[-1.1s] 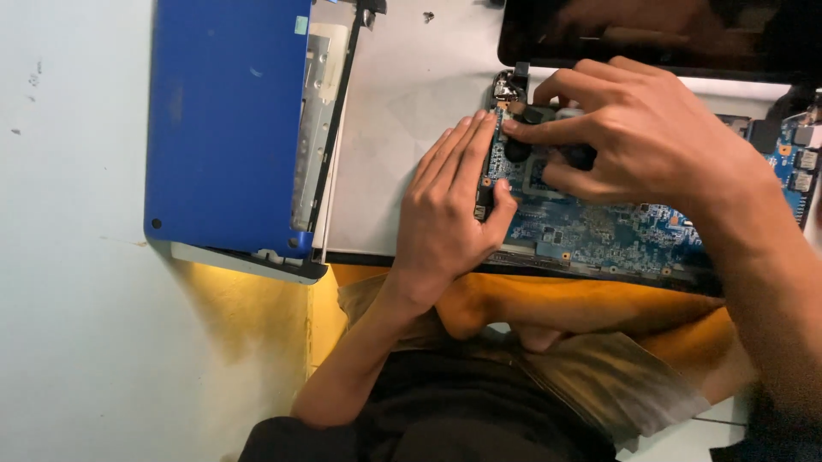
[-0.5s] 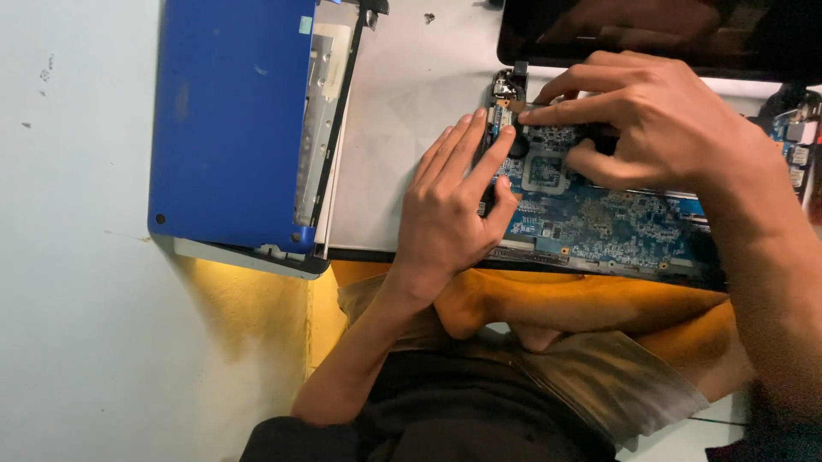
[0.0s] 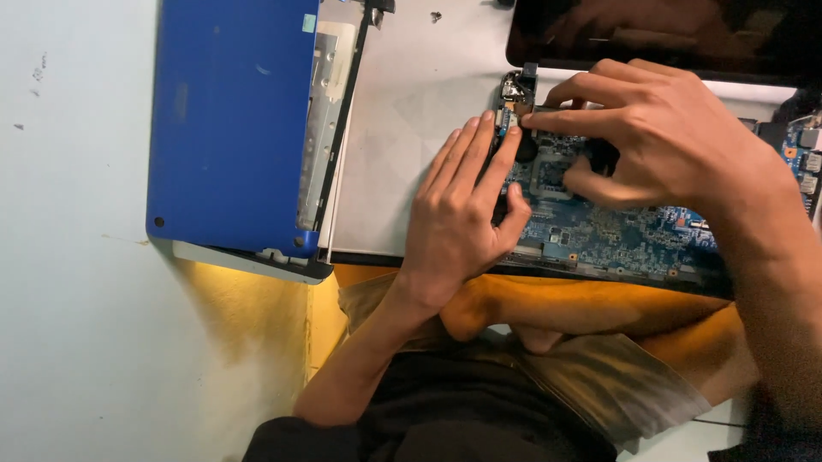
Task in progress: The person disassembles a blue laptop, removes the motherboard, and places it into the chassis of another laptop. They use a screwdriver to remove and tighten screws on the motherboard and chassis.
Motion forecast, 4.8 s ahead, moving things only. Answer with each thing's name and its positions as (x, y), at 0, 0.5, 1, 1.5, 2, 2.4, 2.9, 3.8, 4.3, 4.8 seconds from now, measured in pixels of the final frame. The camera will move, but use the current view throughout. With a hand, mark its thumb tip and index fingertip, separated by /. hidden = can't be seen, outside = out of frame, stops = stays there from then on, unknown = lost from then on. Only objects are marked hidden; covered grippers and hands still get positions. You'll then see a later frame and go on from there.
left hand: (511, 185)/(517, 126) (514, 189)/(520, 141) (517, 190)/(519, 136) (522, 187)/(525, 137) (521, 192)/(522, 140) (497, 191)/(503, 127) (492, 196)/(512, 123) (508, 188)/(524, 127) (519, 189)/(521, 119) (526, 188)/(523, 105)
right hand: (571, 162)/(526, 116) (566, 162)/(525, 117) (561, 168)/(522, 127) (580, 156)/(520, 125) (588, 161)/(524, 130) (541, 145)/(533, 124) (528, 134)/(540, 131) (540, 120)/(522, 106) (541, 118)/(522, 105) (610, 31)/(599, 16)

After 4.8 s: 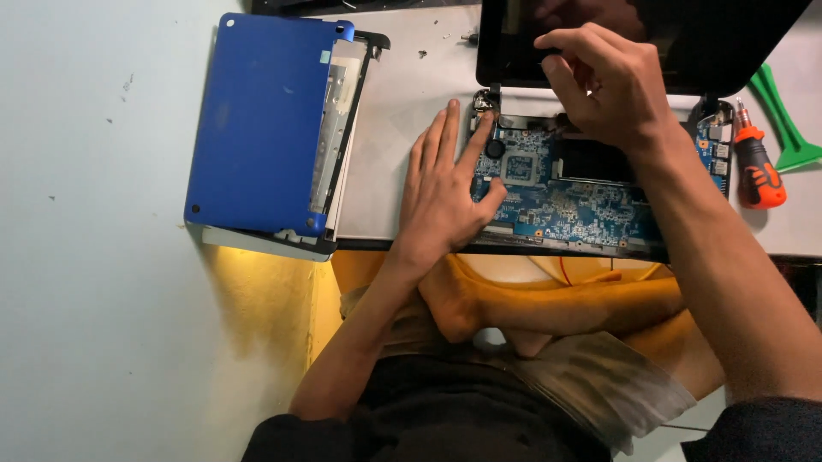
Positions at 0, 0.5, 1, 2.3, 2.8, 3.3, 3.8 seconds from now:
blue laptop bottom cover: (265, 123) (265, 123) (265, 123) (254, 120) (239, 108) (238, 100) (257, 127)
black palmrest frame with metal plate: (339, 135) (339, 135) (339, 135) (339, 135) (324, 131) (423, 160) (379, 113)
black laptop keyboard: hidden hidden hidden hidden hidden (303, 129) (309, 86)
left hand: (498, 180)/(490, 113) (507, 177)/(499, 104) (530, 170)/(497, 112) (308, 182)/(239, 128) (265, 165)/(240, 145) (252, 166)/(244, 163) (303, 188)/(284, 164)
right hand: (549, 56)/(540, 46) (548, 61)/(544, 61) (543, 62)/(541, 60) (310, 119)/(343, 158) (336, 96)/(341, 115) (456, 119)/(456, 128) (409, 68)/(405, 89)

